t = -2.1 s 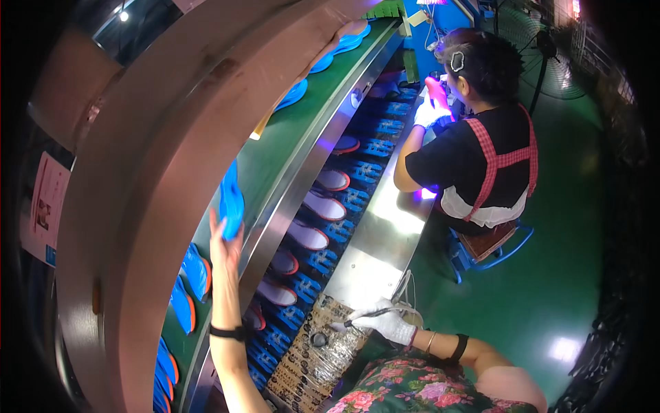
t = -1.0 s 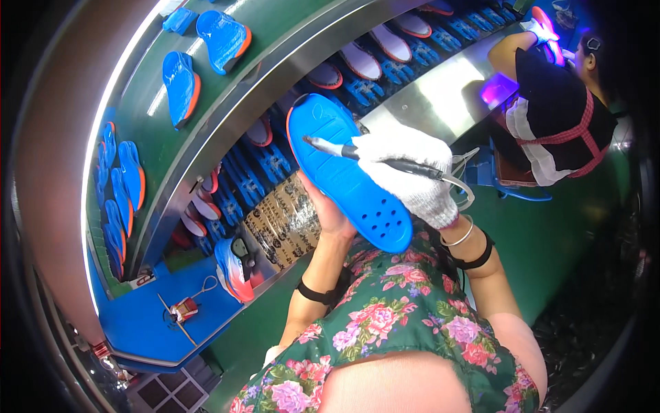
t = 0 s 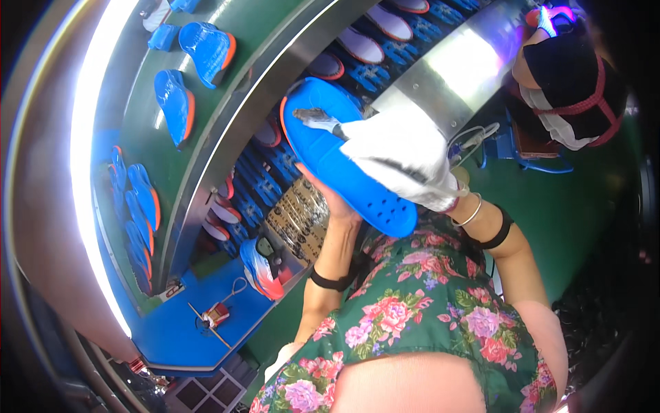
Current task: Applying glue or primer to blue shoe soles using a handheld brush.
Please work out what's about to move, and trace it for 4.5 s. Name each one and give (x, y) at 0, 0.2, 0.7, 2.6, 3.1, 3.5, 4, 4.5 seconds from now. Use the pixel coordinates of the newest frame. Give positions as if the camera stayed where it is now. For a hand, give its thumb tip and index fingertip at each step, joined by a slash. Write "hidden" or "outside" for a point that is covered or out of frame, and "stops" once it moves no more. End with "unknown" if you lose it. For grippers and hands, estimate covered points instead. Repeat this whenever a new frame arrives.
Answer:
glue brush with feed tube: (340, 129) (344, 171) (363, 160) (405, 213) (424, 178) (434, 146) (436, 127) (407, 69)
blue shoe sole with orange edge: (343, 160) (337, 156) (340, 154) (379, 140) (379, 146) (393, 156) (390, 129) (400, 124)
left hand: (296, 170)/(332, 130) (293, 170)/(326, 136) (294, 164)/(337, 132) (320, 120)/(389, 114) (337, 121)/(388, 119) (384, 153)/(402, 156) (368, 153)/(399, 121) (390, 137)/(412, 119)
right hand: (363, 163)/(356, 149) (368, 187)/(358, 173) (386, 187)/(372, 177) (427, 231)/(415, 228) (440, 180)/(431, 171) (437, 152)/(432, 143) (452, 140)/(450, 128) (433, 110)/(419, 91)

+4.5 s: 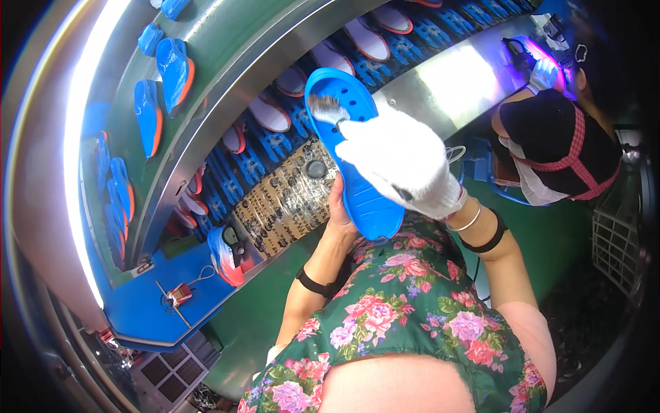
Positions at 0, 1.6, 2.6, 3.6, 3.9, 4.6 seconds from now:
glue brush with feed tube: (342, 120) (364, 193) (349, 228) (351, 187) (354, 231) (382, 141)
blue shoe sole with orange edge: (351, 155) (316, 138) (353, 154) (340, 148) (331, 143) (346, 144)
left hand: (334, 171)/(368, 149) (285, 158)/(349, 123) (302, 151)/(364, 144) (291, 142)/(355, 123) (285, 142)/(356, 119) (310, 152)/(360, 140)
right hand: (364, 162)/(347, 147) (377, 205)/(374, 196) (371, 249)/(360, 245) (374, 213)/(365, 210) (373, 239)/(370, 235) (394, 153)/(388, 139)

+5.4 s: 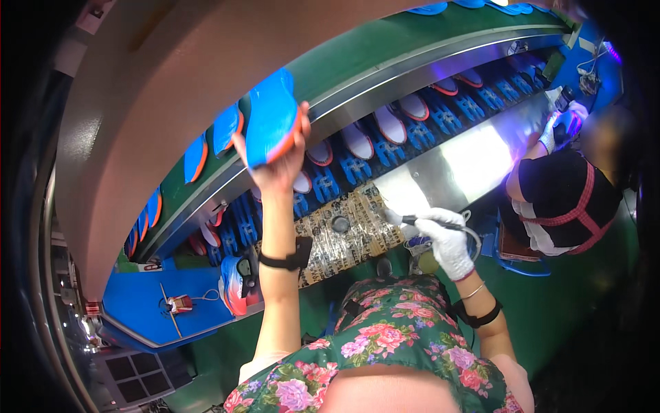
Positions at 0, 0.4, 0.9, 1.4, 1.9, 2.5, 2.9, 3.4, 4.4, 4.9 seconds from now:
glue brush with feed tube: (412, 220) (394, 235) (416, 227) (423, 227) (424, 216) (402, 214) (384, 182) (383, 184) (384, 221) (370, 258)
blue shoe sole with orange edge: (271, 119) (264, 107) (261, 93) stops
blue shoe sole with orange edge: hidden hidden (437, 11) (422, 5) (339, 83) (384, 234) (385, 236) (383, 228) (358, 216) (341, 208)
left hand: (232, 138)/(286, 103) (244, 119)/(282, 92) (427, 32)/(417, 31) (430, 12)/(406, 4) (327, 100)/(329, 91) (327, 228)/(369, 204) (332, 230)/(375, 202) (337, 221)/(371, 198) (309, 214)/(352, 196) (293, 216)/(351, 196)
right hand: (421, 224)/(420, 217) (400, 240)/(397, 232) (418, 230)/(415, 223) (423, 232)/(421, 224) (424, 221)/(421, 213) (408, 225)/(404, 207) (398, 217)/(393, 199) (398, 221)/(392, 208) (392, 246)/(389, 235) (383, 278)/(378, 274)

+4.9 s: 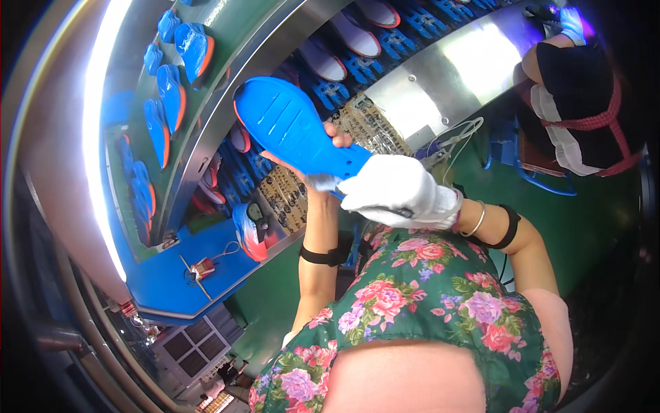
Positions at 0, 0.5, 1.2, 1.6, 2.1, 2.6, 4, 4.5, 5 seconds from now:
glue brush with feed tube: (340, 187) (358, 187) (350, 209) (362, 143) (371, 156) (334, 114) (332, 156) (354, 174) (358, 220)
blue shoe sole with orange edge: (301, 136) (306, 133) (343, 140) (336, 145) (348, 139) (341, 141) (300, 111) (301, 131) (324, 126)
left hand: (262, 157)/(317, 119) (256, 145)/(316, 104) (284, 118)/(356, 114) (310, 132)/(346, 120) (302, 160)/(344, 142) (312, 164)/(362, 130) (282, 140)/(330, 94) (277, 152)/(331, 111) (289, 148)/(363, 120)
right hand: (363, 207)/(351, 204) (372, 206)/(364, 198) (373, 221)/(366, 219) (378, 153)/(370, 140) (379, 166)/(374, 156) (364, 141)/(350, 127) (356, 178)/(343, 169) (368, 195)/(363, 189) (380, 235)/(374, 232)

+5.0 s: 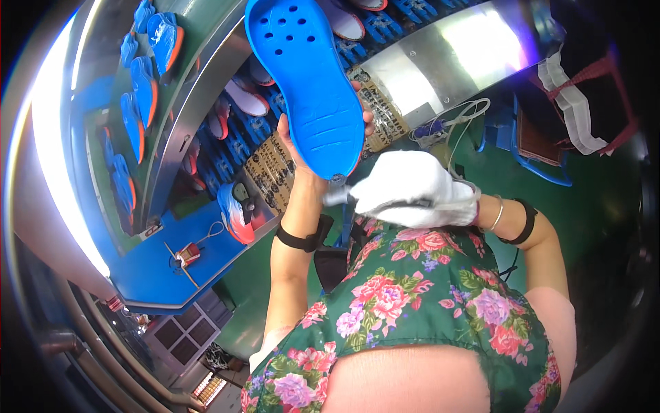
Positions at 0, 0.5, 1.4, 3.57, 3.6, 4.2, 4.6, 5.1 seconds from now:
glue brush with feed tube: (349, 194) (357, 188) (346, 174) (389, 120) (391, 118) (422, 102) (423, 103) (435, 84)
blue shoe sole with orange edge: (309, 88) (359, 90) (356, 85) (173, 9) stops
left hand: (270, 115)/(355, 83) (301, 98)/(368, 85) (297, 88)/(363, 82) (200, 5)/outside outside unknown
right hand: (375, 212)/(367, 208) (390, 211)/(378, 210) (371, 189)/(365, 185) (400, 122)/(394, 112) (401, 119)/(395, 110) (424, 110)/(422, 102) (423, 107)/(418, 99) (443, 96)/(439, 86)

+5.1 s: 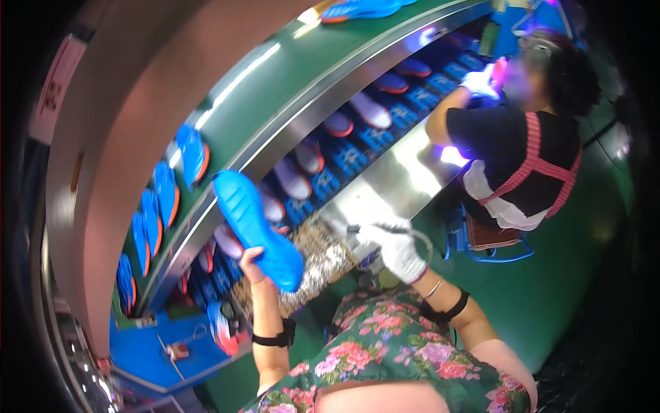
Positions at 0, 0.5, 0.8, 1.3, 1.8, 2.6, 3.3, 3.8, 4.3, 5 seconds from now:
glue brush with feed tube: (359, 228) (302, 253) (286, 231) (285, 221) (285, 265) (299, 281) (305, 305) (309, 282) (310, 291) (322, 253)
blue shoe sole with orange edge: (258, 229) (305, 266) (298, 257) (299, 256) (282, 246) (268, 243) (261, 248) (283, 235) (298, 236) (304, 260)
left hand: (259, 249)/(271, 224) (272, 273)/(301, 244) (266, 269)/(296, 238) (270, 264)/(299, 233) (261, 265)/(287, 235) (241, 264)/(294, 238) (229, 267)/(269, 229) (245, 229)/(303, 216) (270, 211)/(315, 217) (303, 255)/(324, 245)
right hand: (365, 235)/(362, 229) (314, 257)/(304, 246) (309, 247)/(295, 230) (306, 258)/(290, 240) (304, 279)/(291, 274) (317, 287)/(305, 279) (321, 311)/(313, 304) (330, 301)/(317, 295) (329, 296)/(320, 293) (338, 252)/(332, 248)

